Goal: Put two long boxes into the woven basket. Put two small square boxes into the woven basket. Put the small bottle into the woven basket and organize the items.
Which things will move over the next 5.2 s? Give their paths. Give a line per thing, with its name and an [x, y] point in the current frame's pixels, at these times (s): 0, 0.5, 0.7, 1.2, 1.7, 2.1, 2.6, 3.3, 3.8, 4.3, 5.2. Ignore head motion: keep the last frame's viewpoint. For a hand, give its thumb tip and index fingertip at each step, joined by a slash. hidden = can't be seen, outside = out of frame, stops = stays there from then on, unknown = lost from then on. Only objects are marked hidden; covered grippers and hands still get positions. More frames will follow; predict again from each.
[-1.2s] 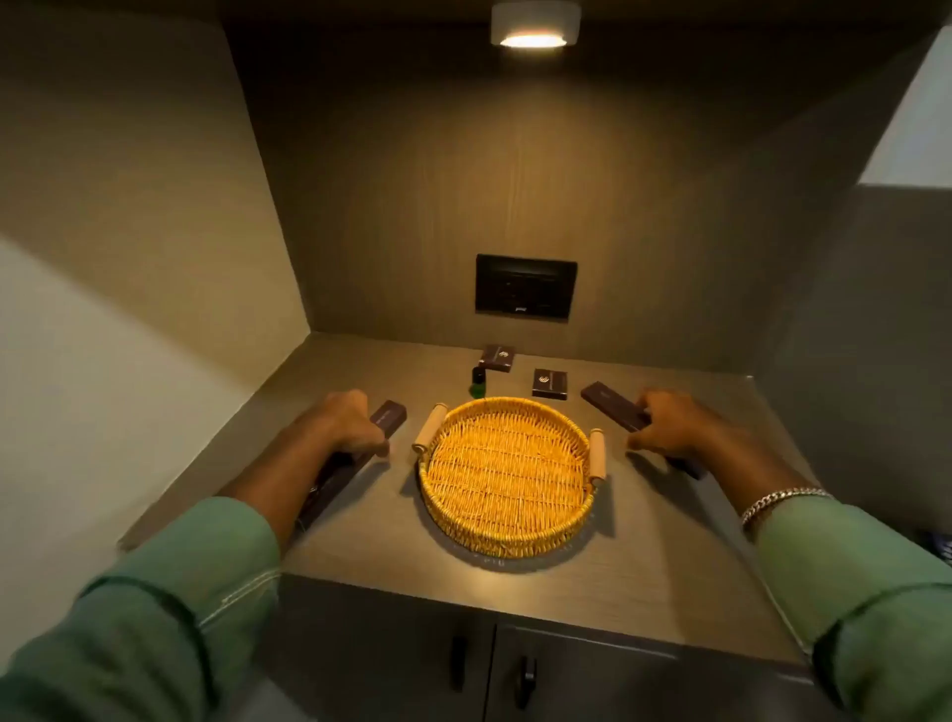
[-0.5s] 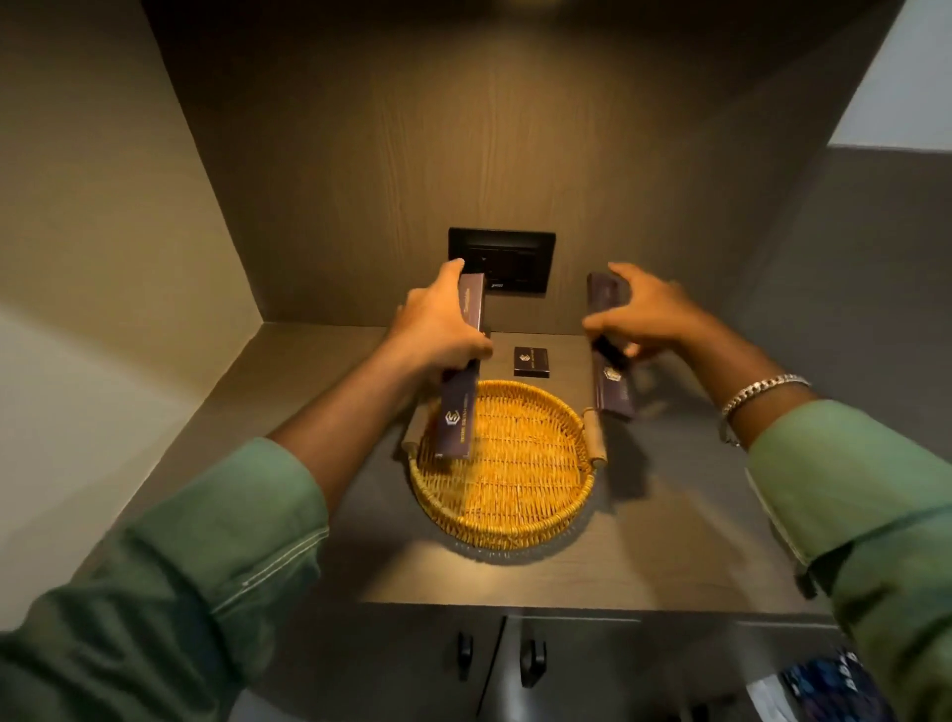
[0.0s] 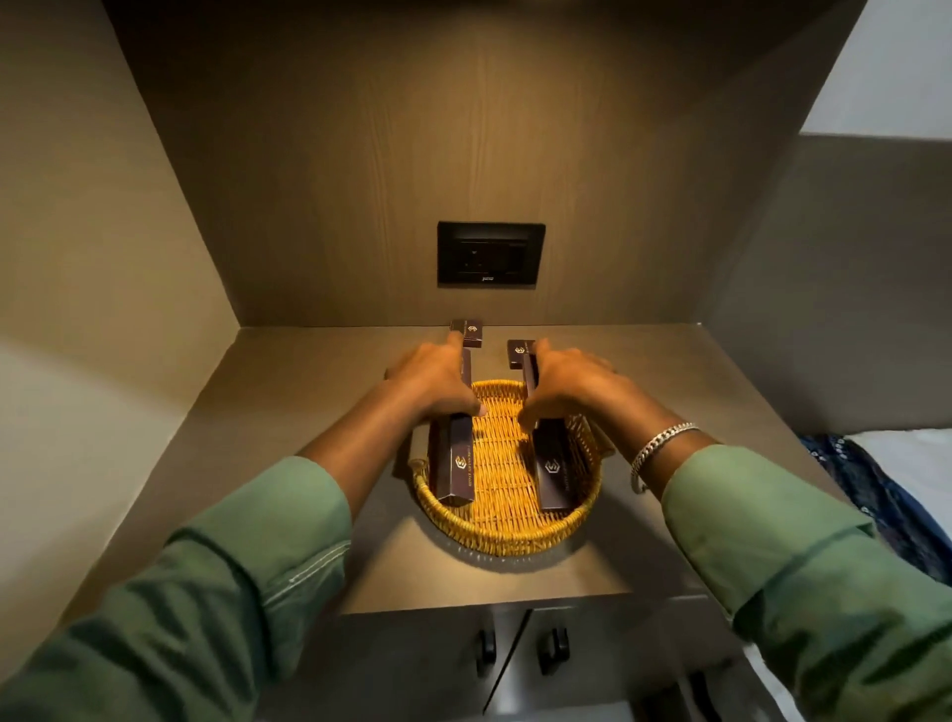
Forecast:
long dark brown box: [544, 432] [543, 433] [567, 428] stops
small square brown box: [521, 353] [521, 353] [521, 353] [527, 341] [528, 401] [487, 472] [503, 496] [508, 508] stops
small square brown box: [467, 332] [467, 332] [467, 332] [472, 333] [480, 359] [487, 384] [498, 422] [508, 438] stops
small green bottle with black cap: [461, 362] [461, 362] [461, 362] [461, 362] [461, 362] [461, 362] [461, 362] [461, 362] [461, 362] [486, 333] [493, 399]
left hand: [486, 412]/[462, 349] [479, 400]/[443, 335] [463, 328]/[435, 290] [483, 328]/[470, 325] [510, 322]/[486, 301] [523, 373]/[488, 360] [485, 412]/[507, 398] [509, 468]/[493, 415] [428, 338]/[412, 316] [489, 408]/[427, 352] [492, 426]/[434, 357]
right hand: [520, 424]/[535, 362] [525, 386]/[543, 326] [540, 335]/[542, 303] [528, 354]/[524, 328] [508, 426]/[525, 407] [467, 489]/[487, 461] [497, 524]/[518, 496] [528, 531]/[515, 492] [462, 336]/[454, 312] [487, 345]/[482, 343] [506, 395]/[483, 350]

